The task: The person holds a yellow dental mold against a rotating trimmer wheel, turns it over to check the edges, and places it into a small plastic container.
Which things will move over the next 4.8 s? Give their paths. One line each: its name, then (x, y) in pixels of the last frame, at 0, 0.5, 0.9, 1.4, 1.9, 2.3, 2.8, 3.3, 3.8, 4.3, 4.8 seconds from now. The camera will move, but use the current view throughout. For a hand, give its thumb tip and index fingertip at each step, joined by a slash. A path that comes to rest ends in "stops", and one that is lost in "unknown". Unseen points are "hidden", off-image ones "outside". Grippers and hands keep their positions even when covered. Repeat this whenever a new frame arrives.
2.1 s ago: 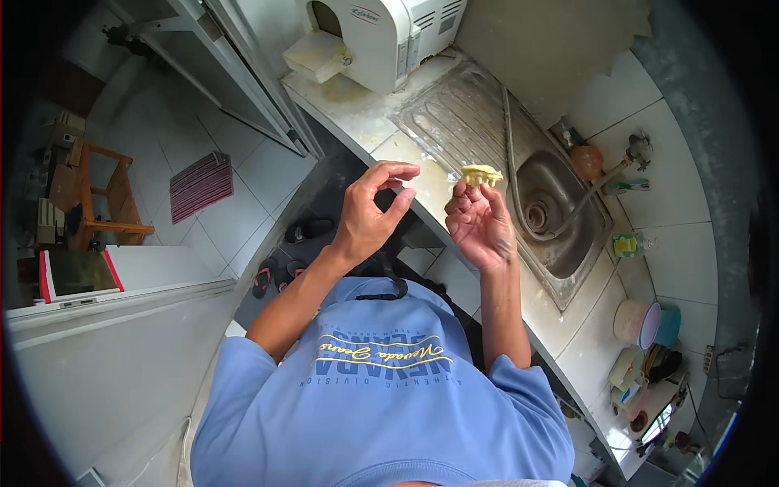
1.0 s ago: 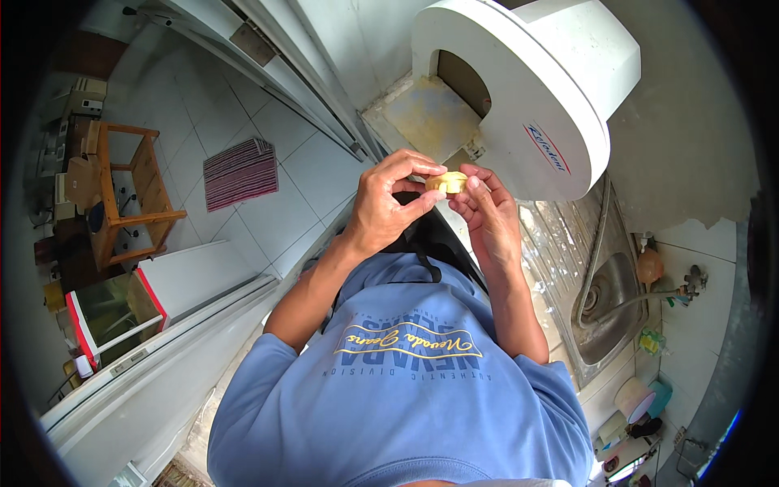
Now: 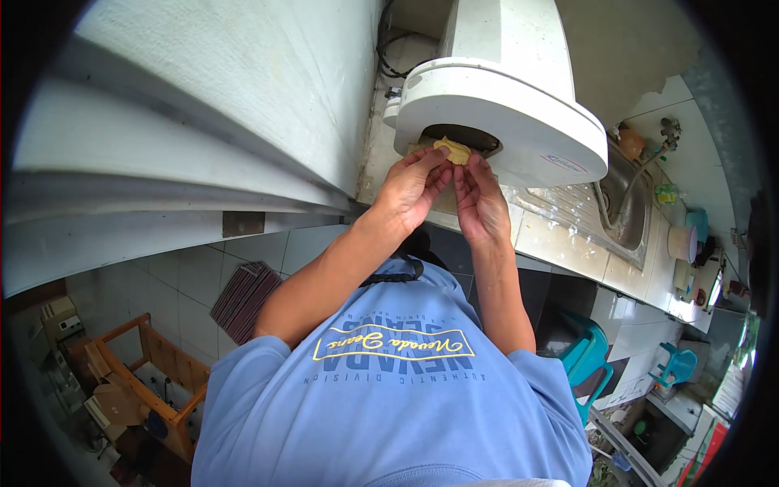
left hand: (442, 152)/(438, 148) (443, 138)/(438, 137) (438, 136)/(432, 135) (436, 137)/(429, 137) (438, 140)/(431, 140) (436, 141)/(430, 141) (441, 141)/(434, 139) (442, 140)/(434, 138) (445, 160)/(442, 148) (443, 138)/(435, 136) (443, 138)/(435, 136)
right hand: (474, 160)/(471, 153) (468, 152)/(467, 148) (463, 151)/(463, 145) (460, 151)/(461, 146) (463, 152)/(463, 146) (462, 151)/(463, 144) (466, 152)/(465, 147) (467, 150)/(465, 145) (479, 166)/(477, 157) (468, 150)/(468, 143) (469, 149)/(468, 143)

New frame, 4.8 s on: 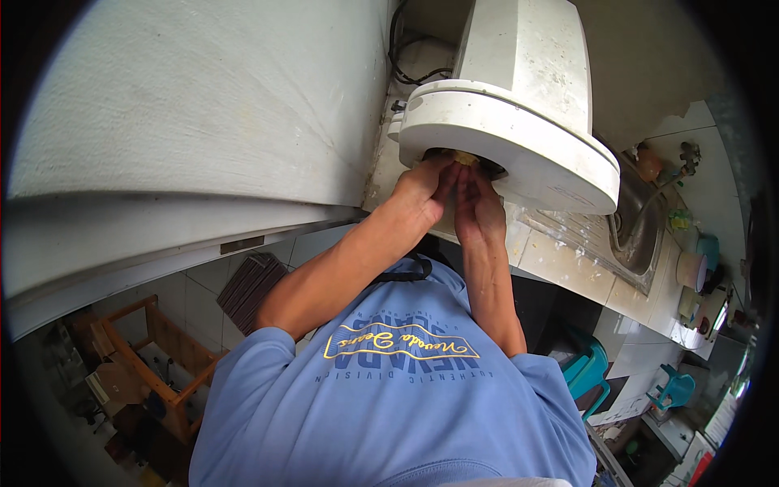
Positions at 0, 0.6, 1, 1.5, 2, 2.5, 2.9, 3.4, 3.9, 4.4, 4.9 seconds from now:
yellow dental mold with broad base: (464, 158) (462, 196) (470, 203) (463, 171) (464, 170) (464, 170) (462, 169) (464, 174) (460, 167) stops
left hand: (450, 154)/(443, 151) (453, 191)/(453, 189) (450, 193)/(460, 195) (447, 164)/(453, 168) (450, 160)/(453, 164) (450, 160)/(453, 163) (446, 162)/(451, 165) (448, 164)/(454, 168) (442, 161)/(450, 163) stops
right hand: (477, 167)/(477, 161) (469, 214)/(477, 187) (476, 216)/(474, 202) (467, 184)/(468, 176) (468, 180)/(467, 174) (468, 180)/(468, 173) (469, 177)/(469, 172) (469, 182)/(471, 172) stops

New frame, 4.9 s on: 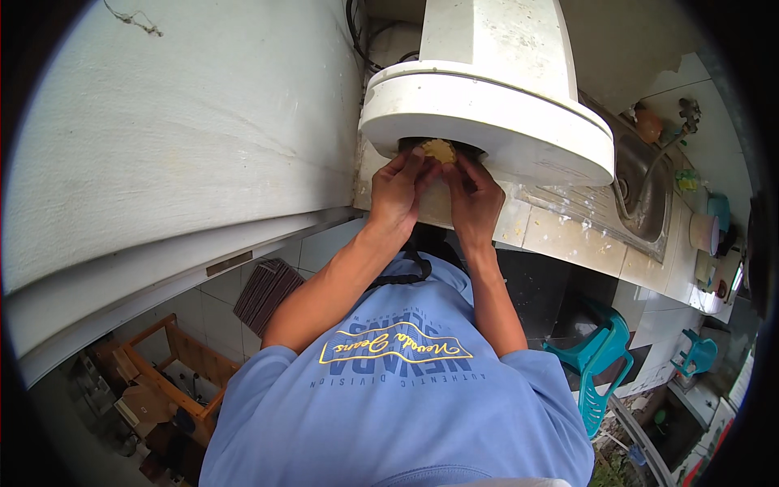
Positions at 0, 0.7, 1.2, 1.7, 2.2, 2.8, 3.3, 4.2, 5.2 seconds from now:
yellow dental mold with broad base: (438, 151) (435, 150) (442, 159) (442, 151) (440, 149) (435, 150) (432, 152) (432, 157) (569, 248)
left hand: (418, 150)/(426, 148) (414, 153)/(422, 147) (424, 160)/(433, 155) (423, 147)/(434, 149) (421, 147)/(433, 147) (421, 154)/(429, 148) (420, 158)/(424, 149) (427, 170)/(426, 153) (565, 259)/(565, 240)
right hand: (449, 168)/(456, 153) (449, 164)/(454, 149) (452, 169)/(459, 150) (449, 162)/(447, 164) (449, 161)/(447, 158) (449, 155)/(446, 155) (447, 154)/(447, 157) (445, 152)/(449, 148) (630, 281)/(635, 257)

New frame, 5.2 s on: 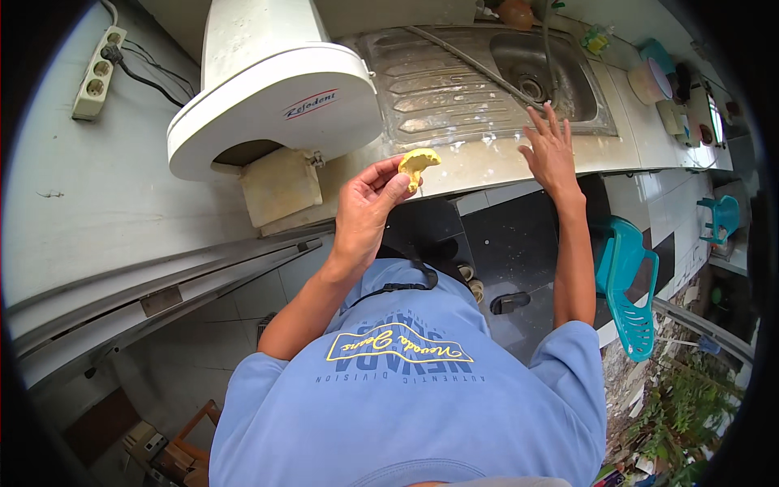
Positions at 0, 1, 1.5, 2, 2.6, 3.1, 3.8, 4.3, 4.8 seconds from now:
yellow dental mold with broad base: (417, 164) (709, 135) (706, 176) (671, 111) (668, 110) (668, 110) hidden hidden hidden
narrow arched yellow dental mold: hidden hidden hidden hidden (671, 130) (695, 101) (638, 222) (455, 254) (305, 194)
left hand: (406, 177)/(408, 160) (590, 38)/(591, 35) (523, 62)/(501, 54) (585, 104)/(570, 89) (601, 139)/(584, 127) (638, 130)/(630, 115) (654, 226)/(636, 206) (455, 265)/(429, 246) (303, 205)/(284, 191)
right hand: (525, 154)/(521, 127) (698, 138)/(697, 134) (697, 169)/(691, 169) (673, 114)/(675, 113) (676, 124)/(675, 125) (701, 103)/(698, 100) (644, 200)/(637, 194) (443, 182)/(435, 167) (329, 193)/(326, 180)

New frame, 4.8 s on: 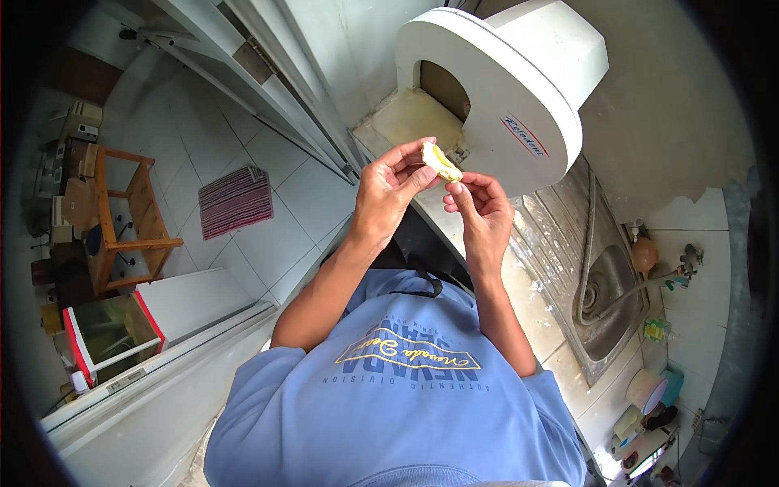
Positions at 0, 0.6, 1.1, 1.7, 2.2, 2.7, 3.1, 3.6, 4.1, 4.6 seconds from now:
narrow arched yellow dental mold: (441, 163) (433, 118) (438, 111) (437, 114) (436, 114) (438, 113) (444, 111) stops
left hand: (436, 168)/(433, 142) (425, 111)/(435, 107) (431, 113)/(438, 111) (431, 115)/(438, 113) (431, 116)/(437, 115) (428, 113)/(434, 105) (429, 103)/(432, 104) (434, 104)/(434, 109) stops
right hand: (452, 185)/(458, 176) (436, 123)/(442, 124) (444, 112)/(446, 117) (445, 113)/(447, 118) (446, 112)/(448, 117) (444, 119)/(448, 121) (446, 116)/(447, 121) (449, 120)/(448, 125) (445, 121)/(446, 128) (442, 120)/(445, 130)

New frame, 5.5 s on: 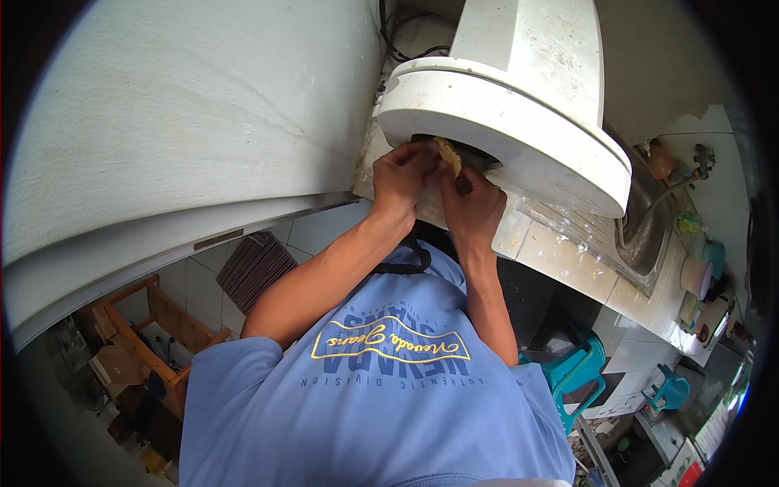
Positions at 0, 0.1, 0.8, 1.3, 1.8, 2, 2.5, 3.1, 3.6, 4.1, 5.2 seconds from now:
right hand: (446, 167)/(453, 183) (445, 166)/(453, 183) (445, 162)/(455, 183) (448, 159)/(456, 180) (448, 168)/(457, 184) (457, 182)/(463, 184) (452, 165)/(456, 163) (456, 153)/(456, 152) (453, 154)/(453, 153) (452, 153)/(451, 154) (451, 173)/(451, 166)

